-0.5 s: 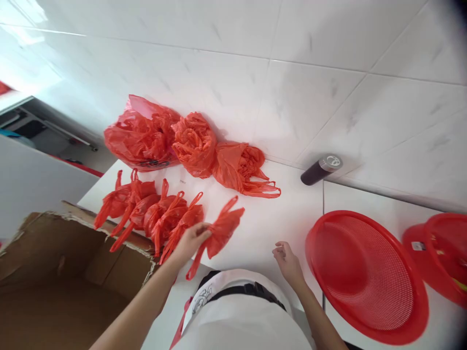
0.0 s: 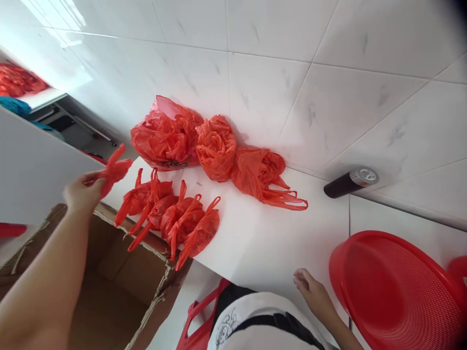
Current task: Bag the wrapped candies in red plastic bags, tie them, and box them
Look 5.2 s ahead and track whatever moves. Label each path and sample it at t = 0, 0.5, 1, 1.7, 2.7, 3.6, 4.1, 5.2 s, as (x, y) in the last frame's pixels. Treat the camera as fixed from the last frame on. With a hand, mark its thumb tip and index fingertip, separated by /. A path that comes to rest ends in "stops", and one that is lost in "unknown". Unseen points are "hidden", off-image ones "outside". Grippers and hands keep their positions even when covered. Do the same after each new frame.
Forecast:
red plastic bag of candies: (113, 173) (132, 193) stops
red plastic bag with handles: hidden hidden hidden hidden (306, 248) (288, 273) (289, 257) (272, 261)
left hand: (106, 182)/(102, 177) (130, 203)/(129, 201) (248, 187)/(246, 176) (269, 197)/(270, 180) (309, 266)/(306, 259) (284, 265)/(290, 263) (265, 251)/(270, 244) (247, 228)/(249, 229)
right hand: (296, 279)/(296, 280) (297, 279)/(298, 283) (305, 241)/(301, 242) (278, 196)/(277, 190) (311, 241)/(307, 231) (310, 278)/(310, 279) (328, 275)/(319, 265) (277, 282)/(272, 279)

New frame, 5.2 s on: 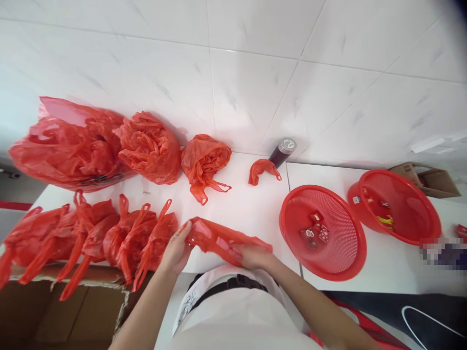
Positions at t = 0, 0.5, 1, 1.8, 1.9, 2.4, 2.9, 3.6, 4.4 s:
red plastic bag with handles: (225, 242) (232, 234) (239, 242) (242, 236) (246, 233) (252, 234) (256, 241) (251, 238) (243, 225)
left hand: (193, 222)/(197, 223) (207, 224)/(211, 224) (207, 228)/(205, 224) (216, 239)/(214, 233) (215, 239)/(220, 233) (226, 223)/(224, 219) (227, 225)/(222, 221) (234, 243)/(235, 222) (220, 235)/(212, 230)
right hand: (235, 258)/(231, 257) (253, 218)/(248, 226) unknown

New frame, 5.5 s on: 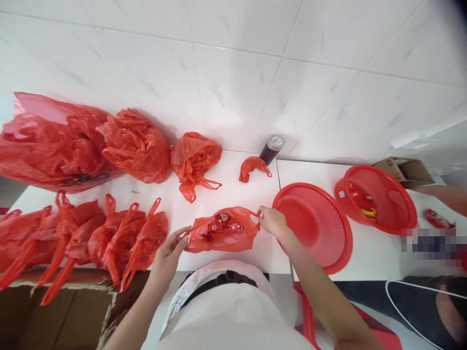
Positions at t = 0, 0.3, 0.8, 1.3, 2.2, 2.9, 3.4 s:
red plastic bag with handles: (223, 230) (220, 238) (223, 233) (216, 271) (211, 261) (221, 249) (214, 245)
left hand: (191, 236)/(192, 228) (185, 246)/(184, 247) (158, 248)/(161, 249) (229, 268)/(231, 276) (207, 254)/(218, 246) (194, 249)/(207, 258) (196, 249)/(191, 234)
right hand: (260, 215)/(258, 212) (253, 220)/(250, 218) (282, 221)/(283, 219) (209, 281)/(200, 275) (217, 250)/(212, 261) (240, 223)/(238, 230) (232, 231)/(233, 238)

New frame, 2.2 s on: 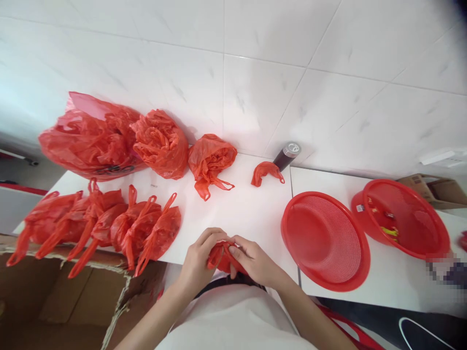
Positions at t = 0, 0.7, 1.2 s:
red plastic bag with handles: (225, 257) (233, 247) (226, 242)
left hand: (221, 250)/(232, 243) (210, 242)/(220, 253) (208, 244)/(204, 230)
right hand: (231, 247)/(226, 256) (253, 224)/(251, 231) (245, 231)/(244, 238)

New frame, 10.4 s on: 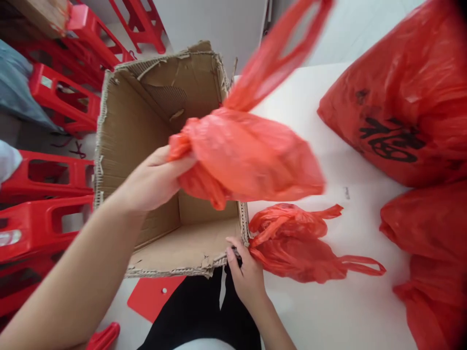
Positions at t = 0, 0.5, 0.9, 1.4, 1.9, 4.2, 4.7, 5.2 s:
red plastic bag of candies: (248, 157) (222, 184) (221, 176) (216, 159) (216, 159) (216, 159) (216, 159) hidden
red plastic bag of candies: (290, 220) (290, 220) (290, 220) (314, 223) (207, 190) hidden (219, 173) hidden
red plastic bag of candies: (301, 258) (301, 258) (301, 258) (301, 258) (301, 258) (231, 166) (224, 187) hidden
left hand: (201, 152)/(213, 147) (219, 178)/(222, 177) (213, 175)/(212, 164) (313, 215)/(319, 213) (210, 182)/(215, 183) (218, 210)/(233, 198) (223, 190)/(227, 188) unknown
right hand: (231, 251)/(227, 241) (229, 253)/(227, 246) (228, 251)/(224, 241) (232, 250)/(227, 240) (231, 251)/(226, 240) (232, 245)/(227, 233) (231, 247)/(228, 235) (239, 254)/(237, 233)

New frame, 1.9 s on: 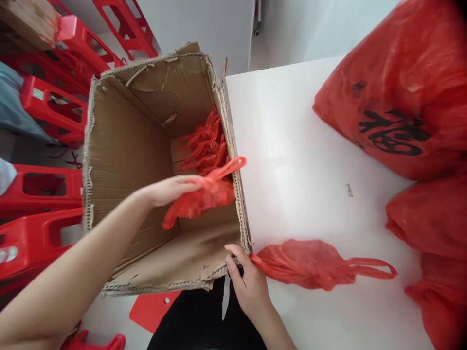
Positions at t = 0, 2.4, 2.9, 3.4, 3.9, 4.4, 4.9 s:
red plastic bag of candies: (204, 196) hidden (217, 176) hidden hidden hidden hidden
red plastic bag of candies: (306, 264) (227, 170) (223, 191) hidden hidden hidden hidden
left hand: (206, 188)/(211, 188) (216, 217)/(231, 203) (222, 194)/(226, 192) unknown
right hand: (231, 260)/(226, 249) (232, 255)/(227, 241) (232, 255)/(227, 242) (240, 265)/(236, 242) outside outside outside

